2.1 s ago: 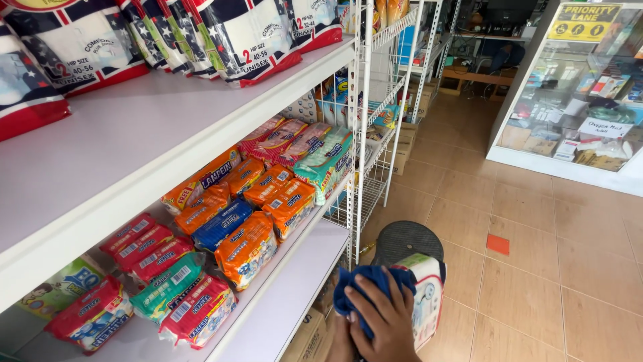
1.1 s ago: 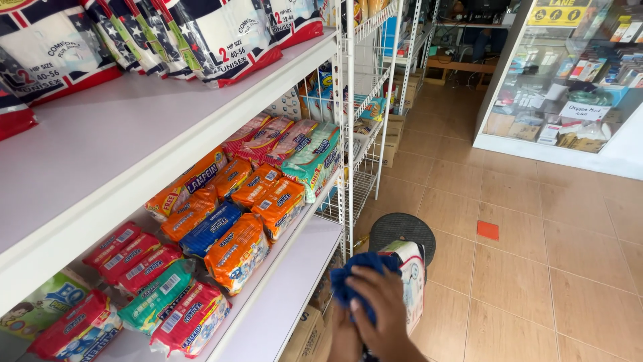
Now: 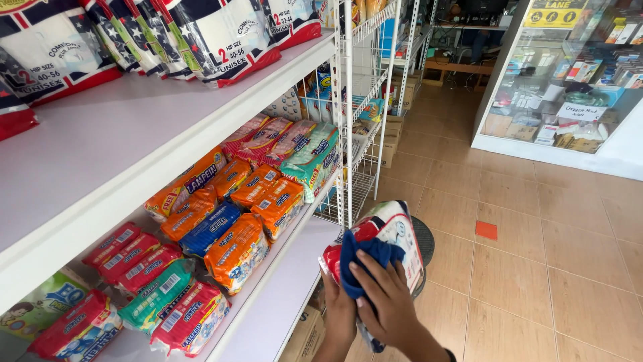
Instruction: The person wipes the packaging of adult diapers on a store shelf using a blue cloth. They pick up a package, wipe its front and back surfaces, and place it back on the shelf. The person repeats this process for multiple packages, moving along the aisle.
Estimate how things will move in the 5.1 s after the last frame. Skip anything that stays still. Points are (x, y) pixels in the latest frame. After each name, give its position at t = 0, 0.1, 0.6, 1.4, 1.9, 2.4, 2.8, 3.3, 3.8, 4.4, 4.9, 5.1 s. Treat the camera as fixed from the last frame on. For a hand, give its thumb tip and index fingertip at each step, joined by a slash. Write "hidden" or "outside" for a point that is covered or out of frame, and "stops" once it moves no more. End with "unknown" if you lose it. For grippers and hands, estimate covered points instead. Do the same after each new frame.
blue cloth: (366, 261) (364, 259) (379, 263) (390, 267) (393, 254) (415, 228) (428, 248) (386, 284) (417, 263) (437, 242) (410, 221) (355, 232)
Grand adult diaper mini pack: (380, 256) (369, 258) (369, 256) (392, 265) (387, 294) (376, 284) (356, 246) (389, 207) (396, 250) (348, 237) (356, 235) (346, 240)
left hand: (344, 274)/(337, 253) (351, 271)/(331, 250) (344, 265)/(329, 244) (376, 300)/(370, 269) (376, 300)/(373, 283) (363, 288)/(361, 250) (310, 241)/(300, 223) (331, 238)/(350, 225) (379, 259)/(362, 232) (280, 220)/(276, 203) (359, 238)/(328, 187) (348, 231)/(338, 194)
right hand: (359, 299)/(352, 268) (362, 297)/(359, 266) (380, 288)/(382, 257) (379, 290)/(381, 267) (399, 262)/(391, 253) (416, 230)/(411, 222) (425, 255)/(431, 233) (366, 311)/(365, 297) (418, 232)/(413, 205) (418, 243)/(423, 205) (413, 239)/(393, 191) (366, 232)/(349, 196)

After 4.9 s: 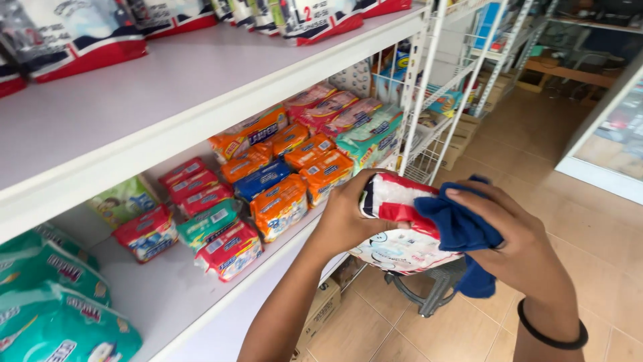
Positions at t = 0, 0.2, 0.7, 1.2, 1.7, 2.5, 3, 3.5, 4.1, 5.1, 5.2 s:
blue cloth: (462, 226) (402, 222) (419, 196) (399, 188) (268, 59) (180, 29) (170, 31) outside outside (425, 177) (373, 201)
Grand adult diaper mini pack: (402, 226) (390, 228) (362, 214) (279, 137) outside outside outside (88, 3) stops
Grand adult diaper mini pack: (8, 72) (8, 72) (8, 72) (8, 72) (8, 72) (8, 72) (8, 72) outside hidden (334, 174) (355, 220)
left hand: (404, 230)/(384, 174) (394, 221)/(393, 182) (342, 234)/(314, 197) (264, 192)/(269, 224) (47, 35)/(112, 65) (55, 62)/(49, 21) (27, 53)/outside outside outside (330, 198)/(327, 146) (365, 223)/(366, 183)
right hand: (461, 245)/(452, 191) (413, 226)/(404, 185) (415, 192)/(422, 167) (368, 125)/(343, 118) (231, 38)/outside (125, 17)/outside (119, 23)/outside outside outside (424, 183)/(441, 149) (364, 213)/(369, 163)

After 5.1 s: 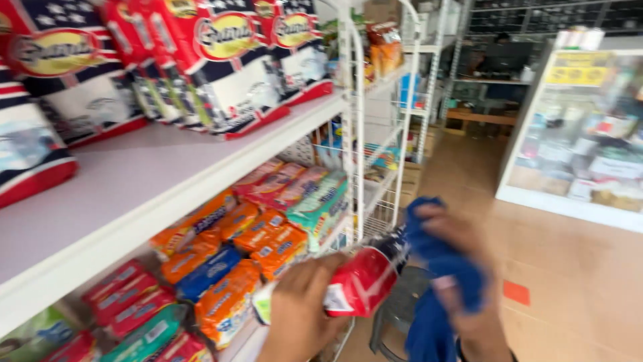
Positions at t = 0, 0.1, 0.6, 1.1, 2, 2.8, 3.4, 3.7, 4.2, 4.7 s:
blue cloth: (440, 277) (399, 310) (463, 336) (454, 339) (459, 327) (459, 297) (451, 325) (496, 304) (545, 343) outside
Grand adult diaper mini pack: (347, 280) (372, 319) (416, 345) (414, 354) (399, 355) (425, 346) (388, 286) (402, 300) (437, 348) (458, 338)
left hand: (352, 312)/(343, 262) (389, 328)/(381, 286) (437, 360)/(435, 305) outside/(431, 315) (394, 353)/(374, 314) (410, 334)/(397, 317) (332, 304)/(343, 299) (341, 317)/(356, 312) (386, 345)/(347, 268) outside/(415, 330)
right hand: (440, 282)/(447, 248) (390, 322)/(386, 272) (465, 312)/(469, 308) (466, 313)/(461, 311) (459, 304)/(466, 318) (448, 315)/(448, 284) (416, 333)/(442, 304) (495, 305)/(488, 277) (501, 359)/(505, 316) (433, 358)/(441, 331)

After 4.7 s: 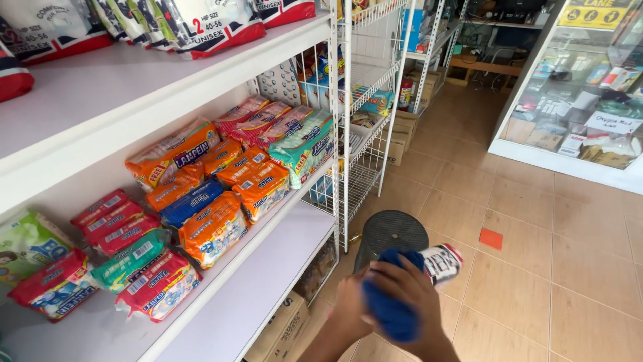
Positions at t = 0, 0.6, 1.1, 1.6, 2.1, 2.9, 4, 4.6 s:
blue cloth: (392, 297) (453, 262) (455, 276) (452, 270) (370, 270) (362, 260) (406, 229) (453, 243)
Grand adult diaper mini pack: (422, 269) (408, 258) (397, 237) (369, 236) (361, 239) (375, 237) (348, 249) (374, 249)
left hand: (386, 296)/(382, 261) (390, 288)/(394, 260) (362, 273)/(338, 236) (330, 263)/(332, 255) (339, 281)/(333, 270) (363, 290)/(360, 291) (334, 269)/(326, 262) (311, 274)/(309, 233)
right hand: (393, 285)/(403, 261) (477, 253)/(445, 240) (442, 265)/(440, 245) (415, 277)/(435, 262) (371, 277)/(371, 248) (361, 273)/(355, 254) (408, 238)/(410, 220) (425, 254)/(440, 227)

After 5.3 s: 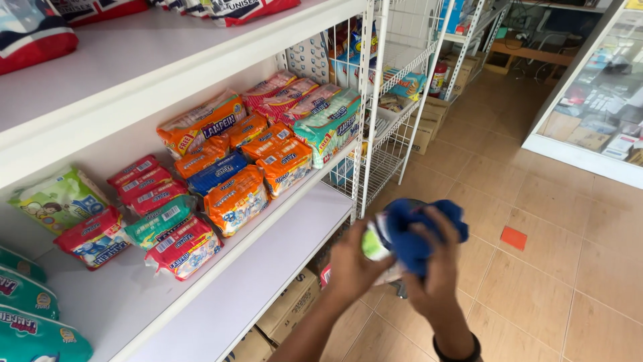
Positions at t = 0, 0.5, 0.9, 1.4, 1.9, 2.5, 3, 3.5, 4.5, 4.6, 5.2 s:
blue cloth: (420, 231) (450, 207) (403, 260) (439, 214) (346, 205) outside outside outside outside outside outside
Grand adult diaper mini pack: (380, 251) (387, 240) (384, 197) (358, 214) (310, 132) outside outside outside outside outside outside
left hand: (387, 256)/(366, 223) (366, 245)/(346, 220) (330, 212)/(351, 213) (298, 220)/(321, 210) (289, 249)/(290, 226) outside outside outside outside outside (44, 36)/outside
right hand: (403, 255)/(416, 224) (457, 209)/(450, 205) (393, 266)/(399, 255) (436, 219)/(446, 195) (364, 191)/(369, 174) outside outside outside outside outside outside

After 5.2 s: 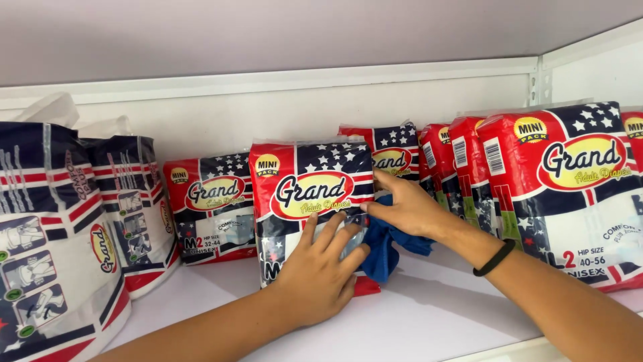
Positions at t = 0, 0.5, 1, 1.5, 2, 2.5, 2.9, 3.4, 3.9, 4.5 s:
blue cloth: (390, 244) (395, 246) (415, 203) (246, 197) (244, 204) (258, 315) outside hidden hidden hidden
Grand adult diaper mini pack: (313, 216) (316, 216) (327, 228) (327, 228) (327, 228) (327, 228) (327, 228) hidden hidden hidden
Grand adult diaper mini pack: (213, 207) (213, 207) (213, 207) (225, 207) (213, 230) (163, 228) outside hidden hidden hidden
left hand: (353, 276)/(363, 246) (356, 276)/(364, 245) (268, 157)/(267, 134) (231, 193)/(218, 147) (229, 220)/(202, 184) (198, 296)/(62, 270) outside unknown
right hand: (368, 210)/(360, 173) (367, 210)/(368, 172) (386, 182)/(405, 126) (225, 173)/(234, 160) (233, 178)/(241, 167) (232, 264)/(264, 205) outside unknown

